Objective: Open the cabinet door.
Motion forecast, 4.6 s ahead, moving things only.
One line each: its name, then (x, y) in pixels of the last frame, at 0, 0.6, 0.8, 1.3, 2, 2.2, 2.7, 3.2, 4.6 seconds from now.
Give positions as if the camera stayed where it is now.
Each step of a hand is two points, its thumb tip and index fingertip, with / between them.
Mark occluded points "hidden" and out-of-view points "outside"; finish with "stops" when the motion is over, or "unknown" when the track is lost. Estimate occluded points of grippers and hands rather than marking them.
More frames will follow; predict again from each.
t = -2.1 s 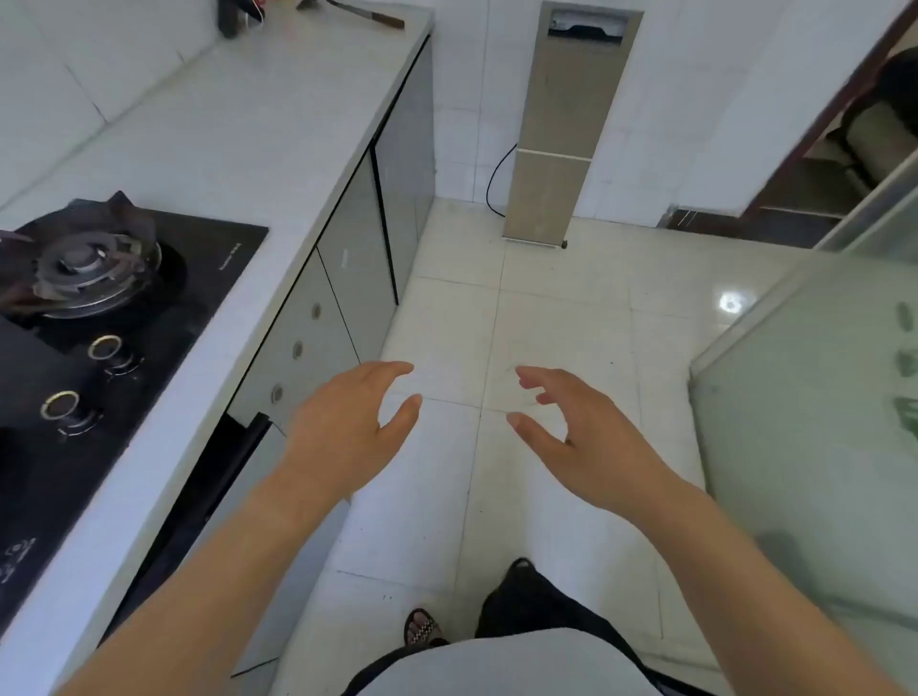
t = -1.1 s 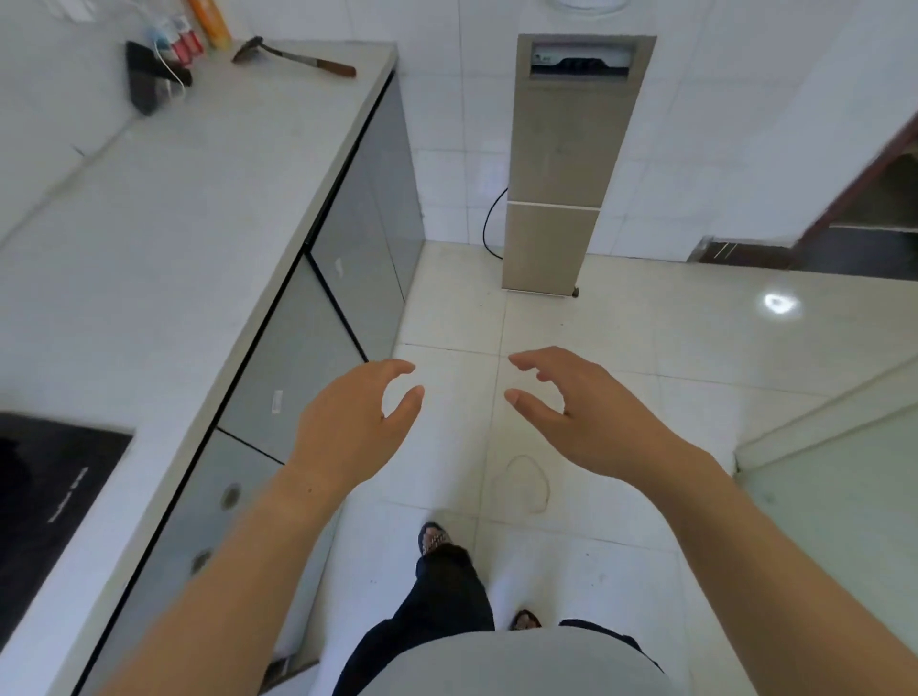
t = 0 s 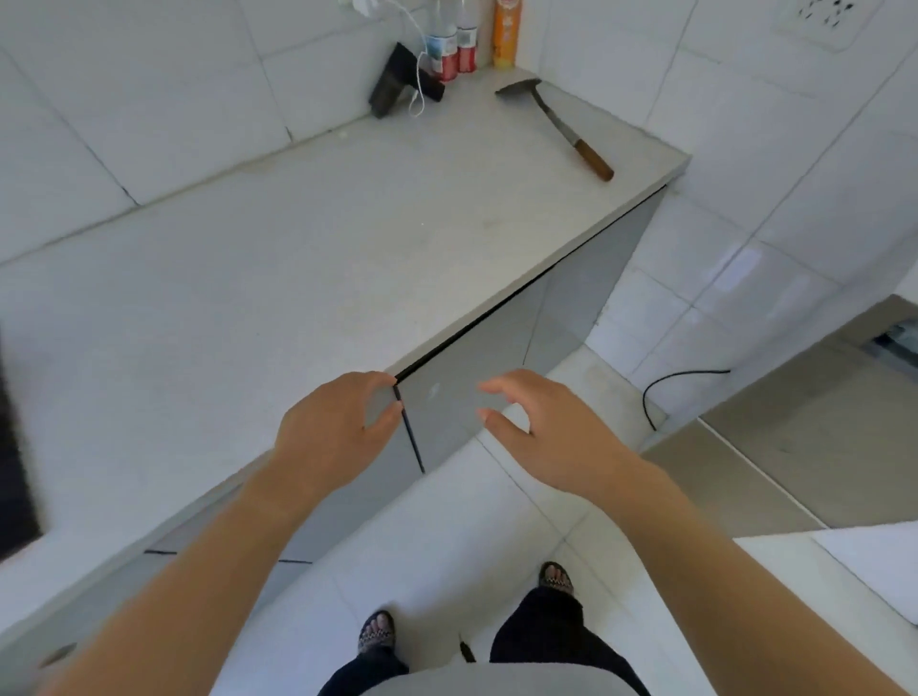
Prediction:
grey cabinet door with black trim (right-hinged): (466, 376) (466, 376) (466, 376) (466, 376) (466, 376) (469, 371) (476, 376) (482, 386) (518, 424)
left hand: (394, 394)/(394, 368) (411, 424)/(397, 398) (404, 415)/(393, 390) (393, 419)/(386, 396) (393, 413)/(374, 385) (399, 413)/(374, 385) (402, 421)/(388, 395) (437, 439)/(438, 427) (516, 474)/(521, 471)
right hand: (481, 405)/(476, 378) (499, 398)/(481, 379) (476, 402)/(458, 382) (435, 397)/(425, 374) (431, 370)/(437, 343) (432, 370)/(437, 345) (443, 381)/(446, 358) (461, 395)/(464, 371) (531, 421)/(525, 400)

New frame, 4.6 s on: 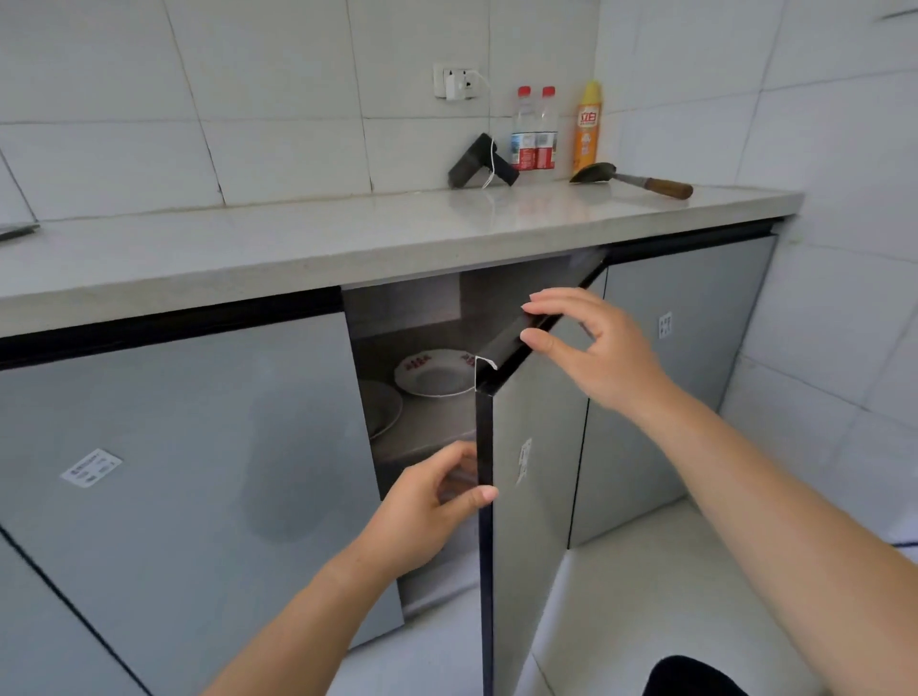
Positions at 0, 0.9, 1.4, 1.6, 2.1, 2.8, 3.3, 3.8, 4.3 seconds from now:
grey cabinet door with black trim (right-hinged): (536, 474) (650, 464) (682, 484) (710, 485) (743, 453) (740, 457) (719, 449) stops
left hand: (496, 490)/(502, 471) (740, 570)/(741, 519) (782, 489)/(757, 403) (813, 477)/(810, 398) (862, 458)/(867, 387) (834, 460)/(854, 392) (641, 398)/(652, 355) (360, 400)/(363, 366) (247, 397)/(240, 354)
right hand: (519, 336)/(517, 312) (801, 371)/(770, 354) (881, 402)/(852, 365) (911, 372)/(898, 353) outside outside (785, 282)/(775, 258) (469, 366)/(462, 351) (335, 346)/(354, 316)

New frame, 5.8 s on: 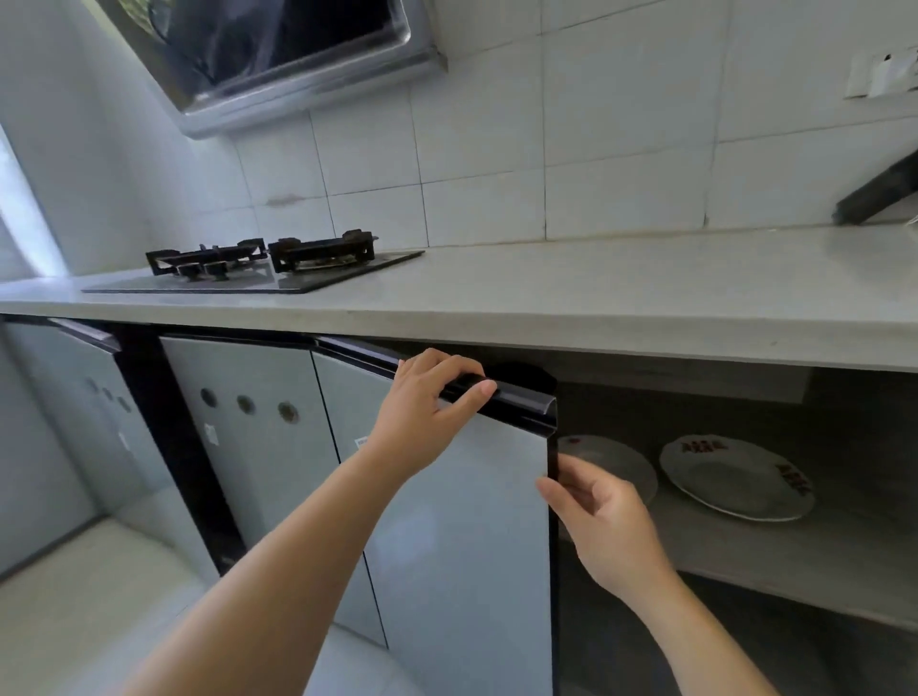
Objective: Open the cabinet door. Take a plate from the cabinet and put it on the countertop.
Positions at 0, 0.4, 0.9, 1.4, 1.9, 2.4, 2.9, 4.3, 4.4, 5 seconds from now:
grey cabinet door with black trim (left-hinged): (452, 531) (447, 551) (380, 596) (294, 615) (200, 612) (189, 602) (203, 578) (284, 466) stops
left hand: (488, 383)/(488, 375) (481, 388)/(482, 383) (375, 433)/(399, 410) (218, 481)/(258, 438) outside/(61, 489) outside outside (436, 524)/(439, 503) (443, 517)/(446, 499) (434, 516)/(442, 487)
right hand: (536, 479)/(535, 448) (527, 493)/(520, 462) (406, 595)/(406, 546) (249, 674)/(231, 618) outside/(21, 628) (3, 641)/(106, 504) (54, 580)/(131, 468) (493, 563)/(507, 526) (495, 552)/(508, 520) (479, 488)/(483, 469)

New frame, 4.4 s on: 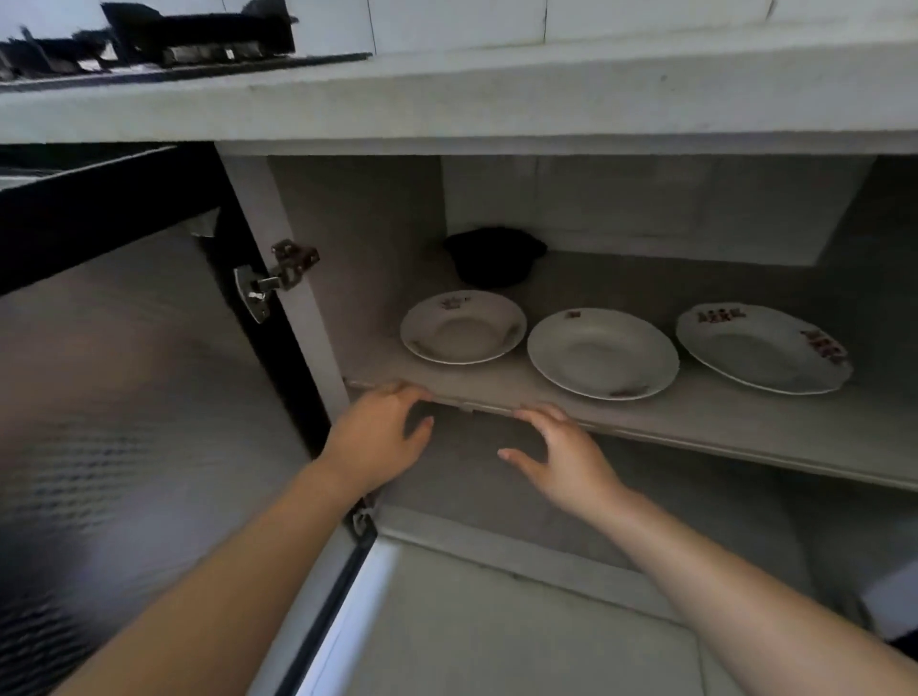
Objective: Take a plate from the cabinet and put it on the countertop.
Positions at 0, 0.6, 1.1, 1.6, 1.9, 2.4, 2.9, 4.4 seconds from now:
white plate with pink and blue flowers: (462, 327) (462, 327) (463, 329) (461, 352) (462, 366) (460, 370) (453, 379) (443, 434)
left hand: (429, 418)/(431, 394) (412, 413)/(417, 378) (404, 406)/(412, 378) (428, 368)/(419, 347) (410, 362)/(402, 338) (410, 376)/(401, 345) (402, 389)/(400, 362) (372, 444)/(377, 386)
right hand: (500, 453)/(511, 413) (466, 377)/(468, 354) (465, 371)/(465, 364) (463, 404)/(462, 400) (465, 412)/(465, 413) (495, 373)/(502, 357) (499, 372)/(506, 355) (508, 431)/(505, 399)

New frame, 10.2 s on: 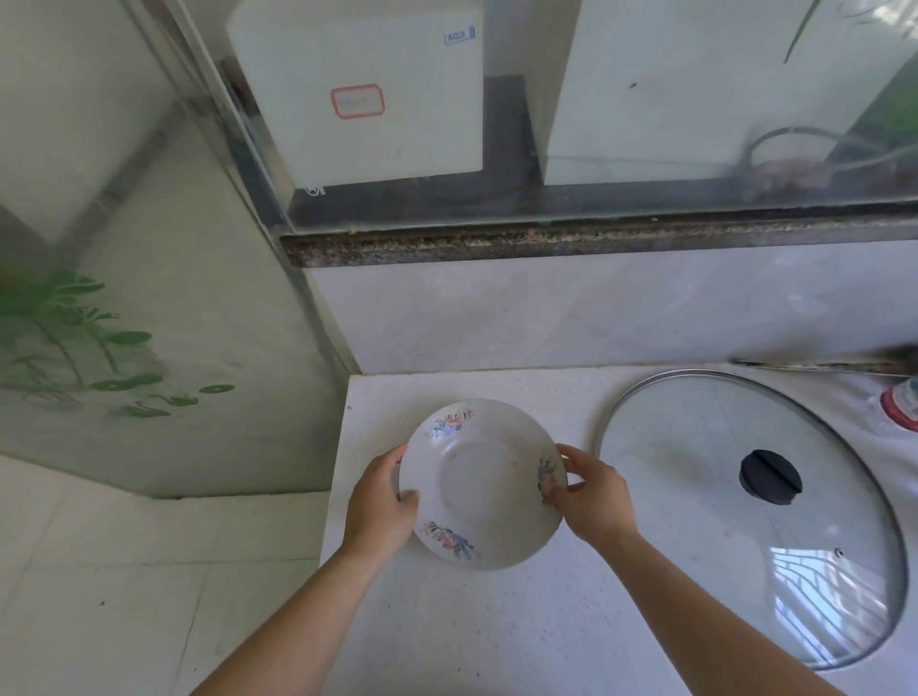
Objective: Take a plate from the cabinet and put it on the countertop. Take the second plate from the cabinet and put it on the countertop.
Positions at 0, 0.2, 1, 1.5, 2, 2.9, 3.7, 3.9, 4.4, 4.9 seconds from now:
white plate with pink and blue flowers: (482, 484) (475, 460) (467, 429) (469, 428) (465, 430) (465, 430) hidden hidden hidden hidden
left hand: (411, 493)/(411, 444) (407, 471)/(407, 425) (406, 436)/(404, 395) (421, 443)/(399, 400) (426, 499)/(416, 455) outside outside outside outside unknown
right hand: (550, 479)/(542, 445) (539, 454)/(533, 423) (526, 426)/(523, 397) (517, 437)/(531, 412) (500, 495)/(509, 464) outside outside outside outside unknown

